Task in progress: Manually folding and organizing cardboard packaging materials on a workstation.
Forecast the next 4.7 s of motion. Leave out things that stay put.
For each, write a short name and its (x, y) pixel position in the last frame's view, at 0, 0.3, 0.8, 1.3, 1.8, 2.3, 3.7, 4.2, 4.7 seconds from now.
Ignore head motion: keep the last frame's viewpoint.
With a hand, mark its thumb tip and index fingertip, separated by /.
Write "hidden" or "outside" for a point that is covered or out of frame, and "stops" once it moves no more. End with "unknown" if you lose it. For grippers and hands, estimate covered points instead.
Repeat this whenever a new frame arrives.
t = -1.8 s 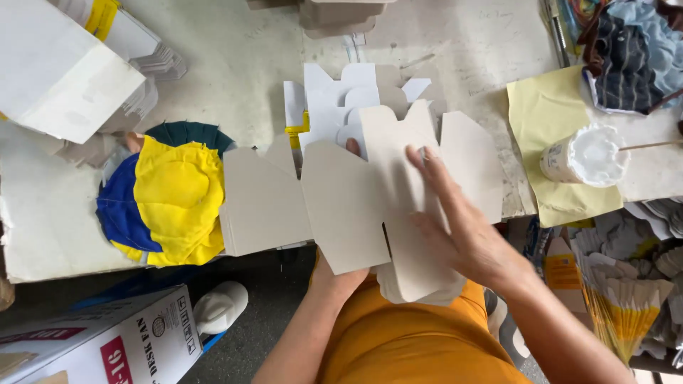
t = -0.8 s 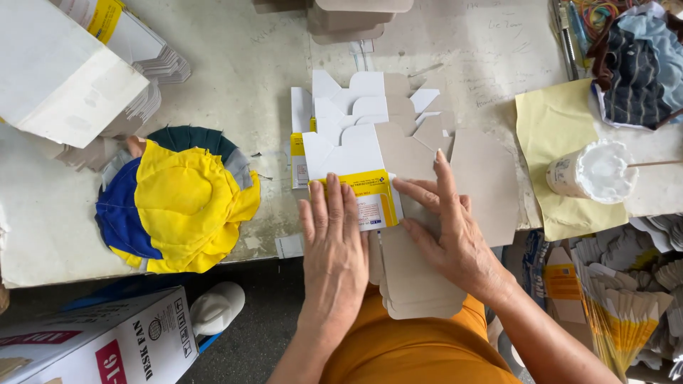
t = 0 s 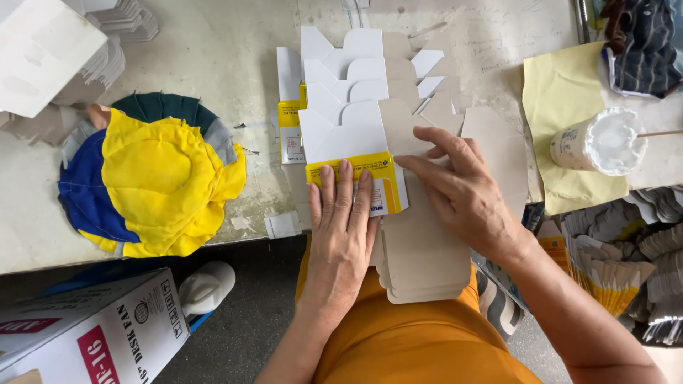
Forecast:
white and yellow carton blank: (406, 187) (408, 189) (409, 188) (410, 190) (410, 187) (396, 190) (392, 190) hidden hidden
left hand: (378, 222)/(364, 178) (378, 220)/(364, 178) (380, 221)/(363, 178) (378, 220)/(362, 177) (378, 219)/(366, 186) (377, 217)/(369, 182) (374, 222)/(392, 187) (367, 246)/(366, 235) (335, 255)/(335, 252)
right hand: (426, 180)/(403, 162) (432, 201)/(406, 187) (439, 228)/(404, 206) (447, 225)/(416, 204) (504, 201)/(555, 146) (439, 199)/(504, 117) unknown

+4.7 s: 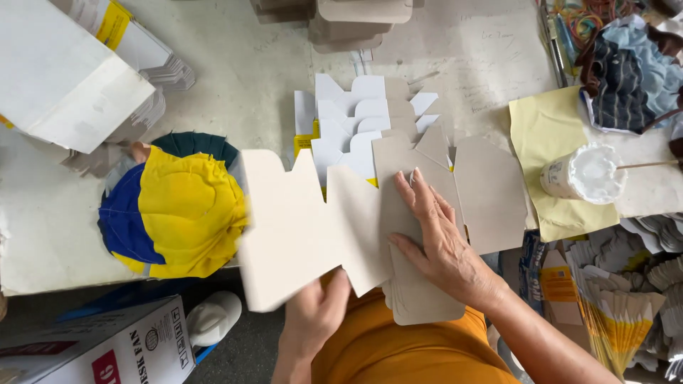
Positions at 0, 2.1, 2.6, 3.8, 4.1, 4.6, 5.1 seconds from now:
white and yellow carton blank: (390, 222) (411, 207) (419, 208) (423, 209) (422, 208) (414, 207) (416, 211)
left hand: (343, 275)/(344, 272) (279, 351)/(274, 297) (376, 238)/(367, 184) (386, 238)/(381, 187) stops
right hand: (395, 238)/(419, 169) (385, 240)/(404, 174) (396, 238)/(427, 174) (606, 198)/(602, 163) (437, 199)/(426, 180) (429, 198)/(407, 185) (438, 203)/(405, 186)

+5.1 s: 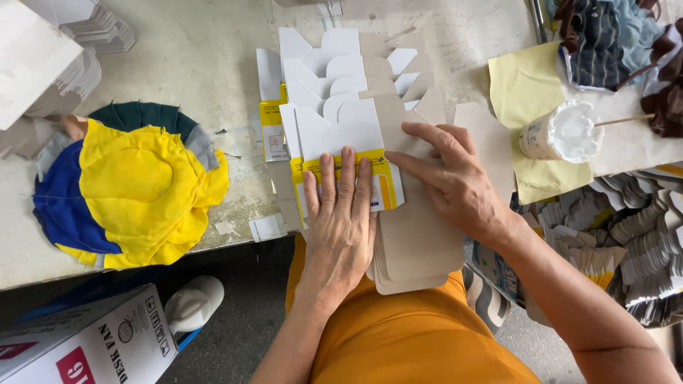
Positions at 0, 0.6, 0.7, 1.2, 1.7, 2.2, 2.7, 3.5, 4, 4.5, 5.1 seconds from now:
yellow, blue and green cloth pad: (129, 187) (129, 187) (129, 187) (129, 187) (129, 187) (129, 187) (123, 184) (307, 224) (147, 199) stops
white and yellow carton blank: (403, 183) (403, 181) (402, 180) (405, 177) (377, 180) (376, 184) (373, 180) (379, 161) (377, 171) (380, 164) (380, 164)
left hand: (375, 210)/(363, 160) (372, 210)/(363, 159) (372, 210)/(361, 158) (364, 204)/(356, 174) (365, 213)/(357, 173) (367, 207)/(353, 156) (205, 188)/(163, 150) (382, 256)/(389, 210) (318, 192)/(317, 136) (393, 181)/(380, 132) (390, 182)/(373, 131)
right hand: (427, 174)/(391, 157) (429, 189)/(396, 174) (439, 216)/(406, 206) (534, 183)/(617, 95) (405, 186)/(409, 132) (400, 183)/(419, 130) (397, 180)/(402, 129) (400, 176)/(413, 119) (395, 170)/(416, 107) outside outside

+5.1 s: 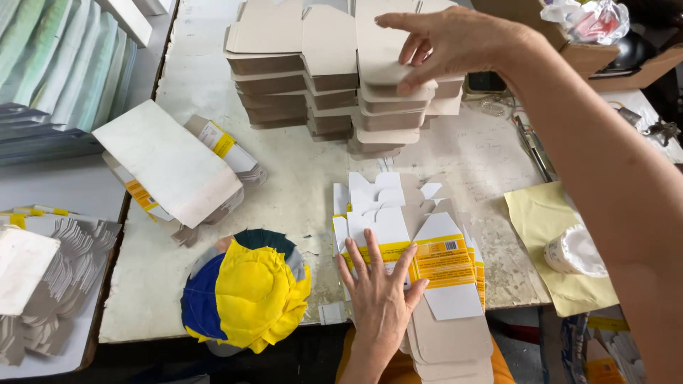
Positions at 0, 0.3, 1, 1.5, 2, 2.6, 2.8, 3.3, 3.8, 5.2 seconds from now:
white and yellow carton blank: (357, 32) (373, 117) (401, 271) (419, 280) (438, 278) (445, 286) (447, 288) (444, 277) stops
left hand: (425, 282)/(410, 244) (422, 282)/(408, 243) (404, 290)/(386, 261) (367, 292)/(350, 244) (413, 300)/(402, 257) (413, 305)/(407, 264) (419, 305)/(408, 264) (425, 301)/(408, 262) stops

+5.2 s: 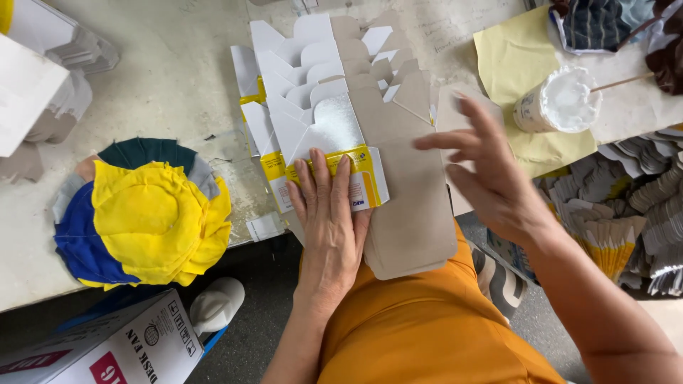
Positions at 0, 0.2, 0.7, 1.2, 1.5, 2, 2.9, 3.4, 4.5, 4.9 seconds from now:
yellow, blue and green cloth pad: (141, 215) (141, 215) (141, 215) (141, 215) (141, 215) (137, 218) (252, 250) (149, 216) stops
white and yellow carton blank: (391, 173) (386, 172) (393, 171) (362, 175) (360, 173) (364, 170) (372, 166) (361, 185) (354, 188) (354, 188)
left hand: (372, 204)/(342, 160) (371, 204)/(339, 159) (368, 202)/(338, 158) (354, 198)/(331, 157) (349, 200)/(333, 156) (177, 208)/(155, 181) (269, 285)/(280, 244) (362, 184)/(353, 149) (366, 195)/(347, 158) (362, 193)/(344, 157)
right hand: (460, 166)/(470, 101) (415, 159)/(407, 83) (501, 161)/(559, 86) (390, 173)/(427, 97) (382, 171)/(390, 110) (382, 168)/(420, 87) (395, 153)/(437, 84) (386, 160)/(435, 93) outside outside

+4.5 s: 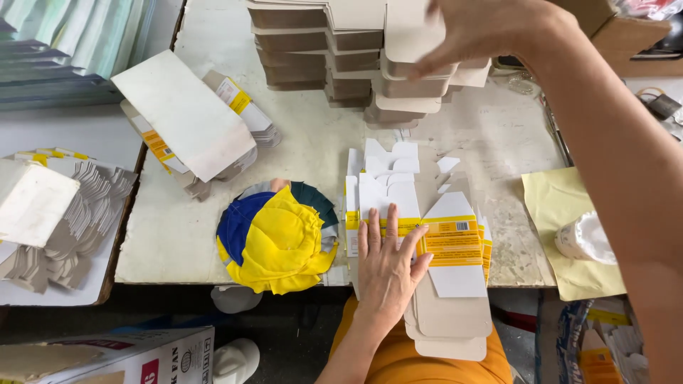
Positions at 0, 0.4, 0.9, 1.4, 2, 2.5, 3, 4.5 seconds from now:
white and yellow carton blank: (379, 16) (408, 17) (420, 247) (416, 247) (439, 246) (446, 253) stops
left hand: (429, 256)/(421, 224) (426, 254)/(419, 223) (416, 276)/(411, 264) (379, 284)/(379, 268) (398, 262)/(383, 222) (402, 274)/(401, 234) (413, 278)/(403, 238) (417, 277)/(405, 241)
right hand: (419, 79)/(436, 12) (432, 45)/(424, 17) (478, 317)/(457, 255) (426, 262)/(434, 216) (454, 249)/(485, 210) (426, 282)/(449, 219) (426, 283)/(448, 221) (461, 255)/(452, 243)

